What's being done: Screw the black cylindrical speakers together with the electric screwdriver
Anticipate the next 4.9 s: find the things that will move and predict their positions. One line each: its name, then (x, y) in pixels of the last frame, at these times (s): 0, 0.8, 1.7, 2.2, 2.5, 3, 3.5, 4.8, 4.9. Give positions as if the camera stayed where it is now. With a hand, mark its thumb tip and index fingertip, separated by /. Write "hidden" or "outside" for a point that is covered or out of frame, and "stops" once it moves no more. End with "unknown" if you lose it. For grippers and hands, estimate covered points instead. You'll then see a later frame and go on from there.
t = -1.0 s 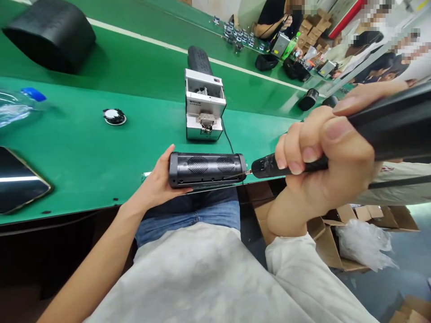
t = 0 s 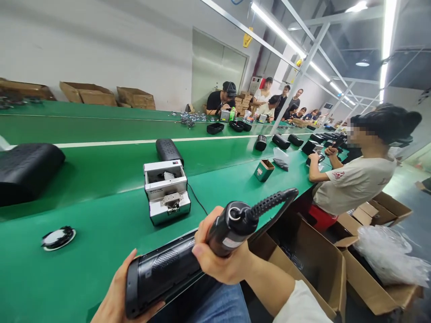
black electric screwdriver: (228, 231) (184, 143) (248, 187) (260, 236) (269, 227) (268, 222) (258, 214) (223, 226) (220, 227)
black cylindrical speaker: (168, 269) (184, 259) (184, 260) (183, 258) (182, 260) (183, 259) (182, 264) (181, 262) (178, 264)
left hand: (154, 289)/(132, 251) (162, 301)/(140, 251) (161, 296)/(139, 249) (162, 296)/(137, 250) (164, 297)/(137, 249) (161, 296)/(138, 251) stops
right hand: (176, 266)/(199, 242) (152, 142)/(169, 151) (230, 178)/(243, 167) (245, 223)/(266, 214) (262, 220)/(276, 205) (247, 223)/(255, 215) (232, 220)/(242, 217) unknown

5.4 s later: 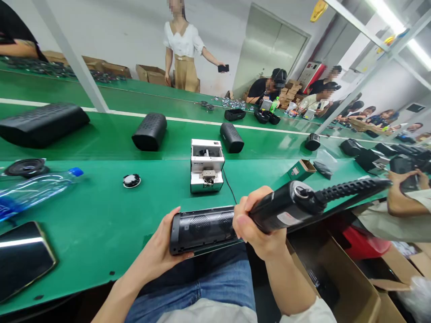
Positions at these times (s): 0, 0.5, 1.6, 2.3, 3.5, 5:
black electric screwdriver: (279, 208) (273, 216) outside (266, 207) (263, 207) hidden
black cylindrical speaker: (207, 230) (216, 229) (209, 228) (202, 110) (212, 132) (212, 132)
black cylindrical speaker: (150, 131) (150, 131) (150, 131) (150, 131) hidden (224, 221)
left hand: (187, 247)/(179, 210) (194, 255)/(183, 208) (184, 249)/(179, 212) (195, 125)/(174, 109) unknown
right hand: (235, 217)/(247, 212) (235, 215)/(248, 208) (353, 230)/(363, 218) (266, 194)/(262, 195) (265, 194)/(260, 195) unknown

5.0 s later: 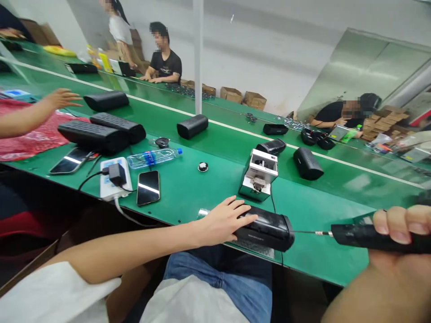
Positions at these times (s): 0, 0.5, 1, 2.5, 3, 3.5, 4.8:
black electric screwdriver: hidden (316, 142) (297, 142) (253, 158) (249, 164) (254, 163) (309, 145)
black cylindrical speaker: (261, 228) (253, 228) (252, 226) (254, 229) (249, 223) (249, 224) (254, 229)
left hand: (234, 238)/(255, 214) (232, 240)/(234, 198) (233, 241)/(234, 199) (234, 261)/(238, 210) (233, 261)/(238, 211) (233, 260)/(238, 207) (232, 242)/(235, 201)

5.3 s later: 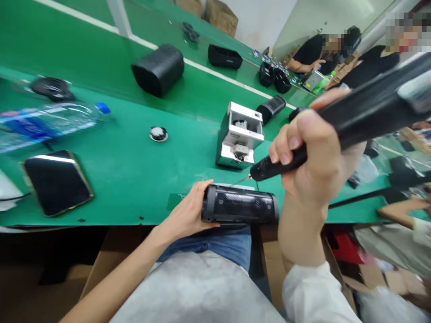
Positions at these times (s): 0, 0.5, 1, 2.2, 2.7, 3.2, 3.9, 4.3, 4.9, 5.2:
black electric screwdriver: (350, 121) (312, 141) (288, 154) (345, 88) (345, 100) (384, 144) (358, 90) (342, 80) (344, 79) (342, 88)
black cylindrical speaker: (240, 205) (236, 202) (232, 199) (240, 205) stops

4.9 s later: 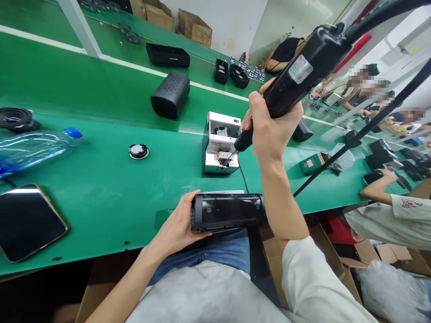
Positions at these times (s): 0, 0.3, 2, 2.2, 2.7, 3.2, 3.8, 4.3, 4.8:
black electric screwdriver: (290, 85) (290, 93) (304, 173) (305, 162) (308, 102) (312, 100) (290, 101) (375, 129) (375, 134)
black cylindrical speaker: (228, 212) (227, 211) (237, 212) (228, 209) (229, 211) (228, 210) (239, 213) (229, 211) (226, 211)
left hand: (207, 228)/(200, 192) (208, 228)/(200, 191) (214, 240)/(204, 195) (210, 231)/(201, 191) (209, 229)/(202, 192) (209, 229)/(202, 192) (215, 237)/(207, 190) (208, 227)/(200, 192) (208, 226)/(199, 191)
right hand: (258, 77)/(262, 94) (261, 77)/(265, 96) (278, 168)/(297, 162) (277, 163)/(290, 159) (275, 91)/(281, 105) (278, 92)/(277, 104) (258, 99)/(267, 104) (343, 117)/(359, 117) (336, 126)/(343, 133)

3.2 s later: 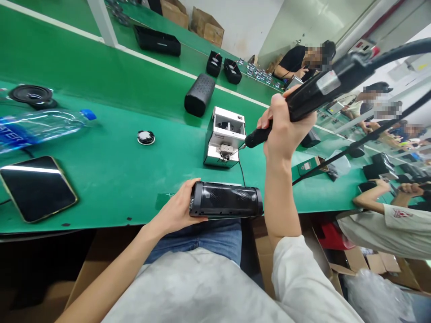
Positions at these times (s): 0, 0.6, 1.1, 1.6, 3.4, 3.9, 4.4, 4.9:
black electric screwdriver: (306, 99) (289, 100) (356, 126) (358, 132) (315, 152) (364, 97) (303, 81) (305, 79)
black cylindrical speaker: (226, 200) (236, 204) (226, 201) (223, 201) hidden hidden (215, 202) (217, 201)
left hand: (206, 216)/(202, 180) (211, 224)/(207, 180) (205, 214)/(200, 180) (205, 213)/(200, 180) unknown
right hand: (278, 90)/(277, 102) (261, 96)/(269, 101) (331, 114)/(345, 116) (325, 122)/(333, 130) (290, 147)/(294, 152) (354, 68)/(322, 89) (314, 36)/(276, 71) (299, 44)/(278, 81)

